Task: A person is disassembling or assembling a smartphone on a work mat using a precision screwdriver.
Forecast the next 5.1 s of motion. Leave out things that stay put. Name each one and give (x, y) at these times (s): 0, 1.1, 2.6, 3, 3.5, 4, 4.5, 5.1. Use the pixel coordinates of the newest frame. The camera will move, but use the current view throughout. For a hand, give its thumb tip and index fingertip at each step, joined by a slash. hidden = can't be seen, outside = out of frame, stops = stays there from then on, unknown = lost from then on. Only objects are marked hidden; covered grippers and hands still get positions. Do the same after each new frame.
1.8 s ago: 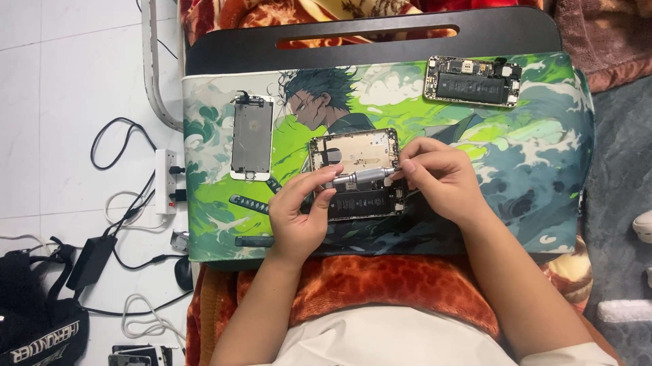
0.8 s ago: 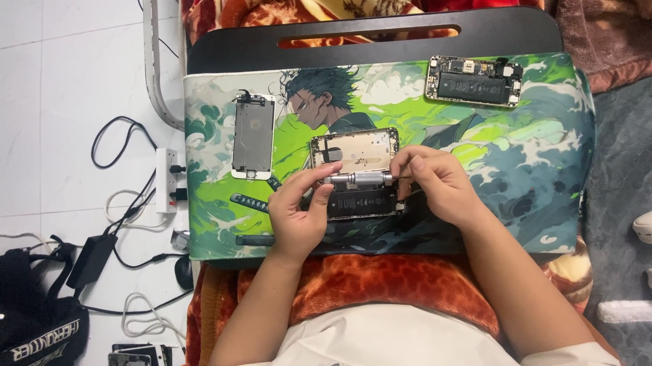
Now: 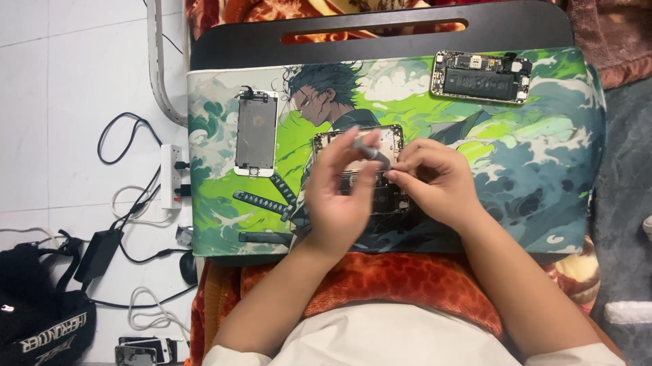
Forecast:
silver precision screwdriver: (371, 154) (359, 144) (375, 166) (376, 167) (375, 169) hidden hidden (332, 141)
left hand: (371, 161)/(356, 133) (372, 152)/(342, 123) (393, 168)/(384, 151) (392, 172)/(386, 155) (393, 173)/(385, 155) (395, 176)/(406, 158) (388, 173)/(403, 154) (337, 147)/(295, 121)
right hand: (387, 171)/(392, 171) (386, 167)/(386, 159) (390, 171)/(392, 168) (389, 173)/(392, 171) (389, 172)/(390, 172) (392, 169)/(394, 171) (392, 169)/(394, 170) (396, 160)/(393, 154)

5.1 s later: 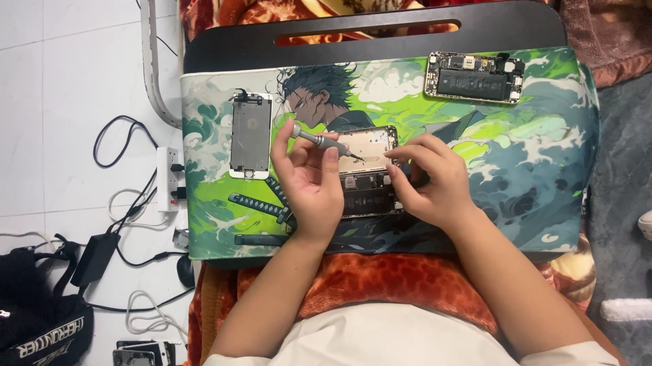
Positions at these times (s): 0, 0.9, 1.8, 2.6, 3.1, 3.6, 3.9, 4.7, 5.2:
silver precision screwdriver: (326, 143) (362, 163) (334, 150) (394, 180) (397, 186) (402, 184) hidden hidden (341, 145)
left hand: (331, 150)/(289, 124) (365, 168)/(342, 143) (343, 159)/(303, 134) (402, 186)/(407, 161) (404, 189)/(416, 170) (418, 190)/(427, 193) (414, 192)/(425, 194) (415, 190)/(418, 197) (351, 156)/(332, 130)
right hand: (390, 162)/(387, 156) (383, 171)/(381, 168) (404, 190)/(409, 172) (390, 214)/(411, 192) (391, 214)/(412, 194) (388, 214)/(414, 187) (390, 212)/(413, 187) (389, 211)/(411, 187) (387, 211)/(409, 192)

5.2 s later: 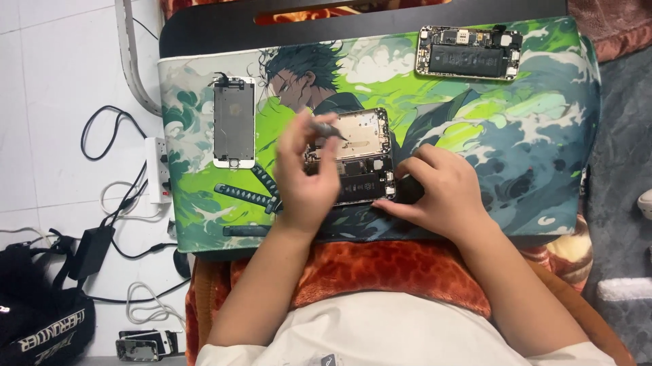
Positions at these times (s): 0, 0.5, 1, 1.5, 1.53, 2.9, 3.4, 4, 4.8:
silver precision screwdriver: (326, 129) (347, 140) (372, 155) (393, 187) (393, 187) (384, 172) (377, 166) (385, 173) (387, 168)
left hand: (338, 140)/(315, 113) (355, 149)/(345, 121) (383, 168)/(360, 133) (400, 189)/(425, 190) (400, 190)/(426, 191) (398, 180)/(390, 155) (391, 175)/(375, 149) (396, 181)/(394, 157) (395, 176)/(400, 151)
right hand: (378, 197)/(401, 176) (379, 198)/(399, 173) (392, 173)/(391, 168) (394, 175)/(396, 174) (393, 176)/(396, 174) (396, 174)/(397, 174) (389, 192)/(395, 156) (381, 200)/(401, 176) (383, 197)/(401, 177)

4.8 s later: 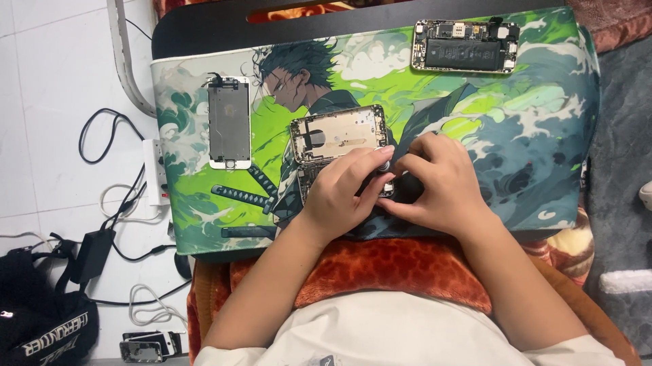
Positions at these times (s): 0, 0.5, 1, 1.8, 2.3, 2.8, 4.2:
silver precision screwdriver: (383, 167) (377, 163) (370, 160) (360, 155) (328, 131) (322, 130) (311, 128)
left hand: (392, 175)/(395, 149) (400, 187)/(402, 186) (410, 185)/(408, 186) (366, 158)/(360, 140) (337, 140)/(321, 108) (334, 141)/(302, 111) (324, 136)/(285, 106)
right hand: (381, 195)/(398, 175) (384, 192)/(402, 173) (388, 191)/(402, 172) (380, 195)/(401, 176) (376, 194)/(400, 176) (376, 182)/(387, 162) (382, 143)/(382, 140)

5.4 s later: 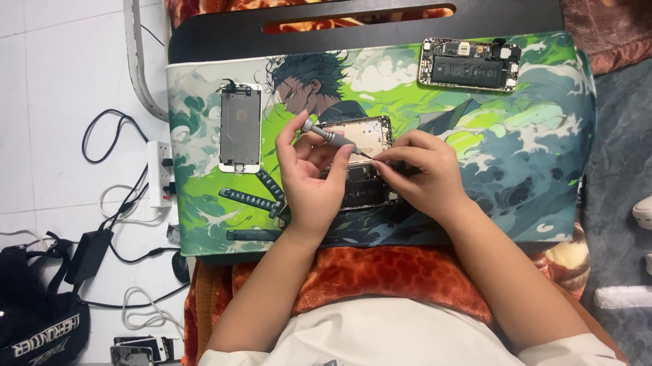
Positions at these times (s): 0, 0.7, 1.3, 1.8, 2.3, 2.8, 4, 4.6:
silver precision screwdriver: (335, 139) (342, 158) (390, 185) (390, 185) (393, 192) hidden (310, 139) (331, 138)
left hand: (348, 149)/(301, 117) (363, 168)/(319, 143) (393, 192)/(397, 173) (395, 191)/(401, 172) (408, 204)/(413, 199) (410, 203)/(414, 210) (316, 147)/(285, 119) (339, 149)/(319, 122)
right hand: (376, 158)/(377, 158) (384, 208)/(406, 169) (384, 208)/(404, 176) (385, 208)/(404, 176) (392, 199)/(406, 175) (393, 200)/(406, 176) (384, 203)/(404, 175) (383, 203)/(403, 176)

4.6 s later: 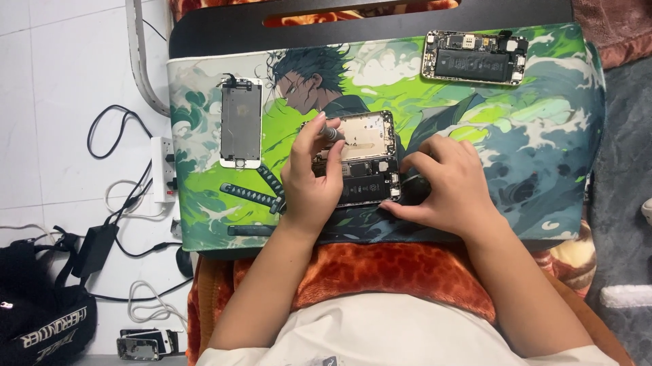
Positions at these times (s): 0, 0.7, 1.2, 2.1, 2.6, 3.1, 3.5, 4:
silver precision screwdriver: (331, 133) (372, 168) (372, 169) (375, 168) (371, 169) (386, 188) stops
left hand: (340, 144)/(320, 116) (388, 174)/(365, 150) (388, 173)/(366, 151) (386, 174)/(369, 152) (385, 175)/(367, 153) (393, 194)/(391, 176) (393, 194)/(396, 178) (393, 195)/(397, 179)
right hand: (385, 199)/(405, 172) (392, 174)/(393, 171) (393, 174)/(397, 173) (394, 175)/(398, 175) (391, 189)/(398, 168) (388, 208)/(410, 182) stops

